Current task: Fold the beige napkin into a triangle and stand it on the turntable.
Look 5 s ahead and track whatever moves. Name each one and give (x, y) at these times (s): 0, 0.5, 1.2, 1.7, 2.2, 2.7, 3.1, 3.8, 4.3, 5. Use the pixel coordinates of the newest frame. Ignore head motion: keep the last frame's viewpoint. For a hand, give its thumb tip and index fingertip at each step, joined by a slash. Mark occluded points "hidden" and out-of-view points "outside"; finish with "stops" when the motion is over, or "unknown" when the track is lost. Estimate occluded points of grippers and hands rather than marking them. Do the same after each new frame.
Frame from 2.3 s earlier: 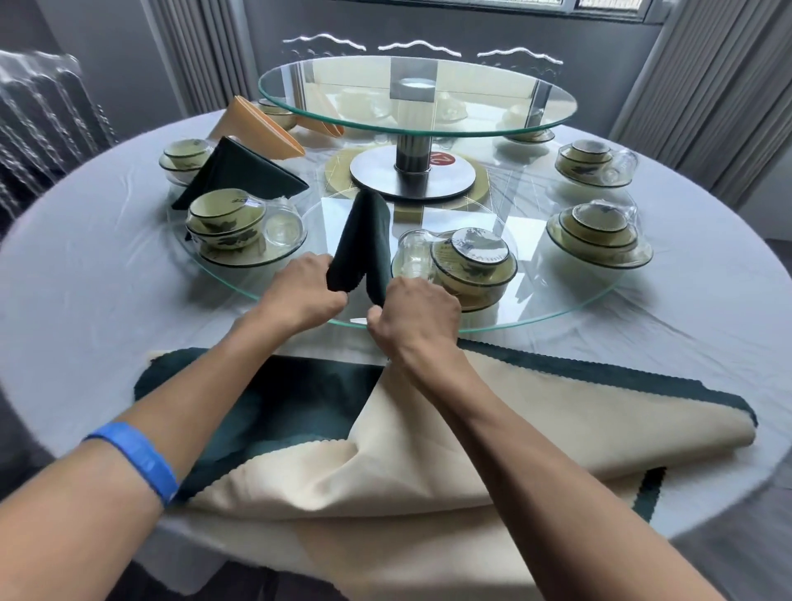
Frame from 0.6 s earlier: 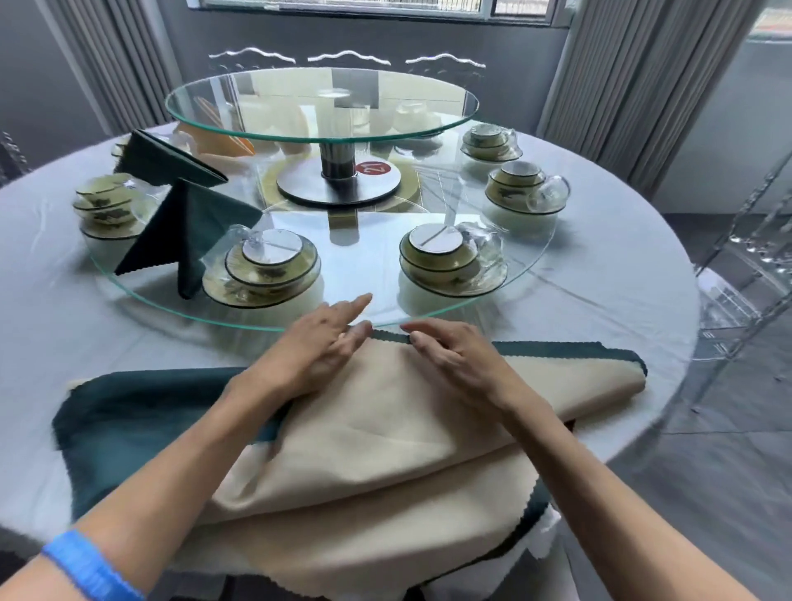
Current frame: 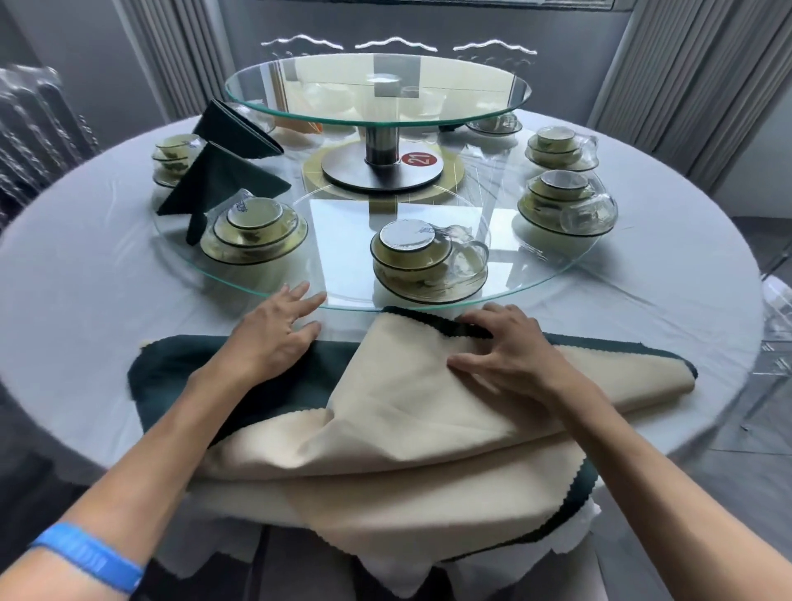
beige napkin: (421, 421) (430, 424) (406, 320) (393, 353) (392, 365) (393, 367) (395, 382) (399, 347) (397, 339) (406, 330)
stack of dark green and beige napkins: (291, 387) (243, 377) (590, 443) (606, 382) stops
left hand: (318, 321)/(326, 288) (346, 456)/(336, 392) (297, 146)/(285, 130) (358, 484)/(367, 452) (319, 527)/(375, 486) (328, 498)/(382, 487) (339, 518)/(356, 526) (321, 454)/(353, 414) (223, 408)/(247, 361) (192, 332)/(185, 340)
right hand: (449, 357)/(455, 328) (504, 366)/(494, 361) (536, 147)/(541, 114) (453, 414)/(441, 398) (475, 483)/(454, 444) (522, 497)/(500, 464) (549, 492)/(516, 487) (504, 443)/(475, 400) (553, 408)/(528, 365) (538, 412)/(501, 369)

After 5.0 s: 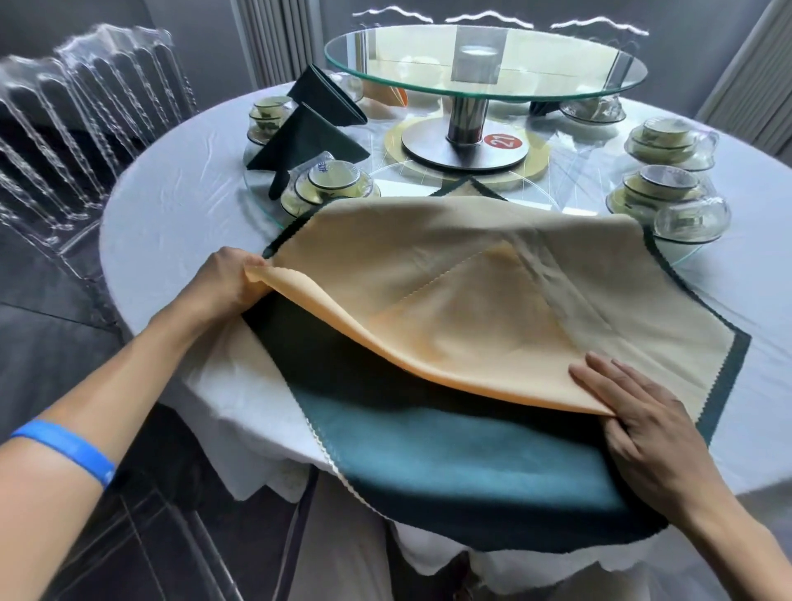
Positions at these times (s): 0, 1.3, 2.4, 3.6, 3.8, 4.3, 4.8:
beige napkin: (483, 310) (497, 347) (492, 349) (494, 340) (497, 337) (485, 337) (487, 340)
left hand: (274, 284)/(268, 290) (396, 329)/(413, 319) (407, 444)/(410, 424) (480, 416)/(454, 348) (493, 413)/(479, 351) (517, 433)/(525, 372) (513, 430)/(516, 364)
right hand: (613, 417)/(573, 367) (598, 335)/(577, 312) (621, 449)/(593, 436) (570, 405)/(562, 346) (568, 406)/(563, 347) (577, 428)/(584, 384) (548, 405)/(549, 360)

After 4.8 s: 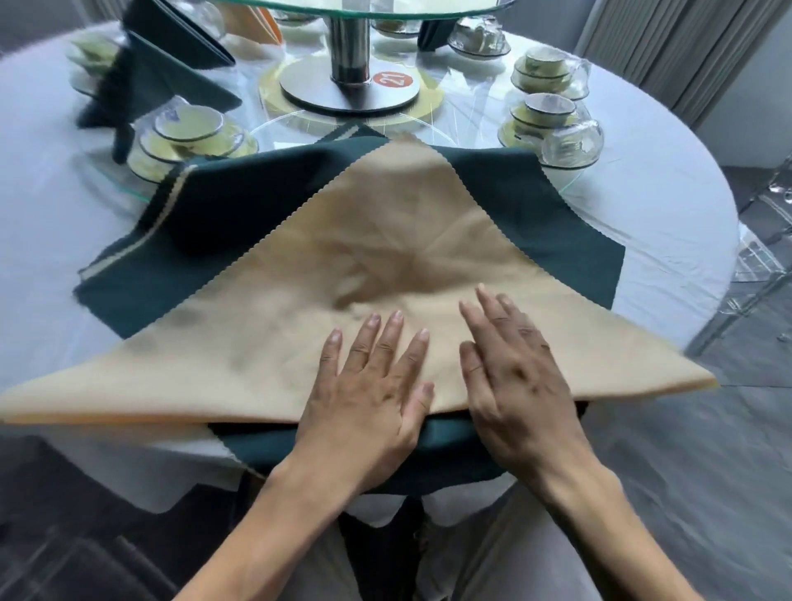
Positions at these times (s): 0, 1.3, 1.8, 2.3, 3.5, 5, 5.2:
beige napkin: (390, 291) (381, 285) (414, 309) (436, 315) (422, 303) (425, 309) (417, 313)
left hand: (425, 378)/(423, 310) outside/(30, 268) (310, 131)/(316, 119) (371, 167)/(377, 159) (264, 292)/(262, 263) (419, 424)/(385, 355) (427, 441)/(386, 352)
right hand: (457, 346)/(456, 301) (387, 373)/(391, 325) (325, 393)/(336, 319) (374, 389)/(377, 354) (369, 388)/(375, 341) (511, 445)/(475, 379) (638, 388)/(604, 367)

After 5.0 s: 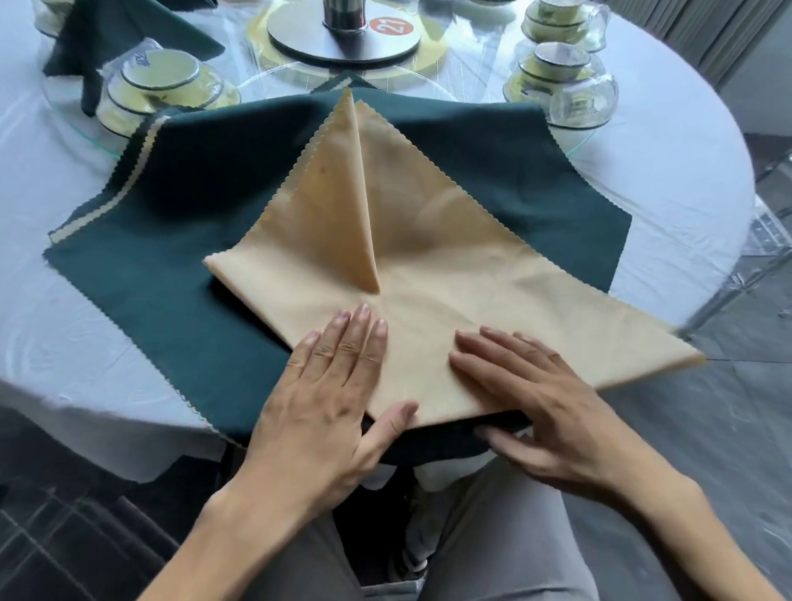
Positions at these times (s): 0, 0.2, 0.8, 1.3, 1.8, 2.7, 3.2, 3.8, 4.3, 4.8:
beige napkin: (415, 279) (407, 283) (384, 260) (351, 296) (348, 299) (341, 297) (341, 284) (397, 336) (398, 353) (396, 354)
left hand: (405, 397)/(372, 327) (413, 415)/(374, 324) (375, 406)/(375, 320) (259, 434)/(305, 349) (294, 437)/(346, 402) (317, 449)/(365, 386) (306, 394)/(362, 358) (369, 191)/(388, 204) (345, 272)/(369, 263) (290, 344)/(296, 287)
right hand: (499, 419)/(465, 352) (633, 363)/(600, 341) (474, 119)/(480, 70) (403, 176)/(390, 132) (393, 173)/(376, 129) (448, 335)/(442, 272) (442, 355)/(391, 328) (473, 245)/(453, 252) (465, 273)/(446, 265) (482, 327)/(486, 264)

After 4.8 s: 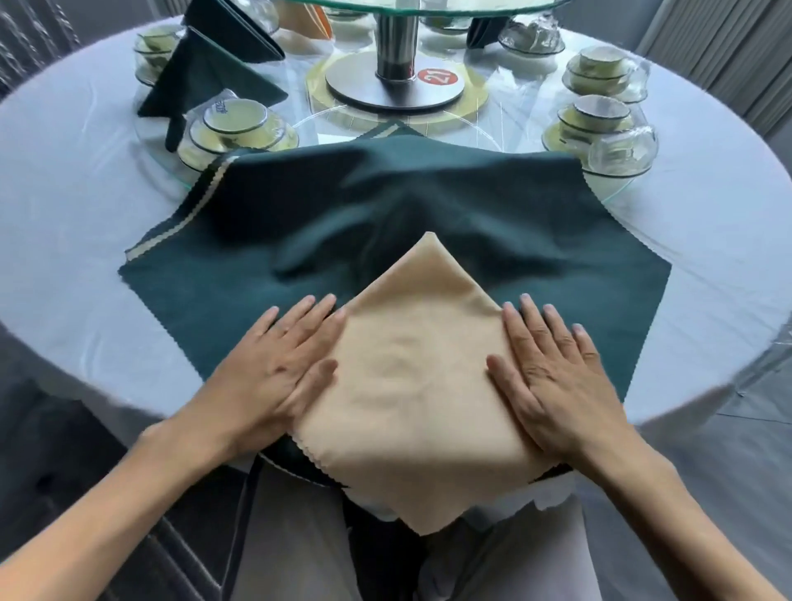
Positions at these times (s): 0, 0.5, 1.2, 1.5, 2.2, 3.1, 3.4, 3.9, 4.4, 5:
beige napkin: (423, 384) (420, 387) (440, 328) (440, 327) (443, 383) (451, 368) (454, 362) (452, 367) (450, 368) (462, 380)
left hand: (325, 366)/(335, 313) (377, 317)/(390, 305) (373, 280)/(378, 269) (371, 280)/(385, 269) (317, 343)/(331, 341) (471, 417)/(446, 360) (463, 428)/(447, 363) (445, 401)/(447, 333) (420, 333)/(468, 333) (434, 336)/(504, 330)
right hand: (509, 365)/(516, 304) (459, 307)/(465, 301) (506, 276)/(505, 276) (512, 283)/(499, 276) (552, 367)/(523, 359) (477, 378)/(469, 334) (486, 393)/(481, 345) (439, 438)/(448, 386) (437, 436)/(443, 390) (446, 449)/(525, 334)

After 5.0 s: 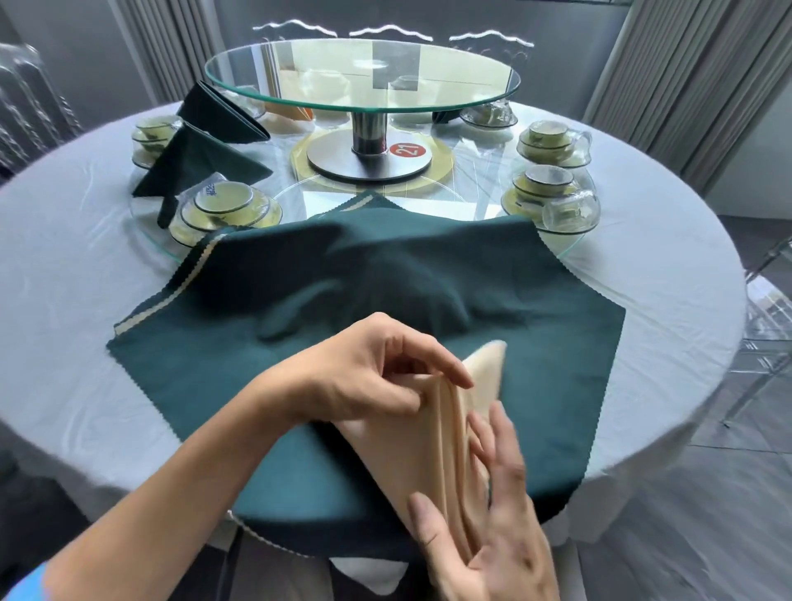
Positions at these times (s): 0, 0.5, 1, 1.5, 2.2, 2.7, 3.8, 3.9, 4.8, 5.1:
beige napkin: (433, 440) (432, 432) (433, 425) (406, 418) (453, 408) (460, 376) (476, 250) (427, 296) (306, 225) (298, 239)
stack of dark green and beige napkins: (371, 304) (371, 304) (371, 304) (371, 304) (371, 304) (390, 317) (405, 427) (392, 433) (335, 417) (335, 417)
left hand: (407, 397)/(469, 389) (399, 418)/(413, 372) (332, 455)/(365, 408) (370, 456)/(363, 409) (412, 407)/(411, 394) (346, 208)/(324, 221) (360, 394)/(379, 376) (345, 389)/(355, 358) (316, 251)/(308, 259) (284, 271)/(287, 284)
right hand: (419, 512)/(486, 393) (468, 401)/(453, 354) (534, 466)/(530, 453) (424, 418)/(438, 378) (465, 414)/(454, 380) (496, 382)/(508, 402) (512, 269)/(493, 257) (482, 286)/(461, 280) (313, 245)/(319, 245) (288, 289)/(321, 304)

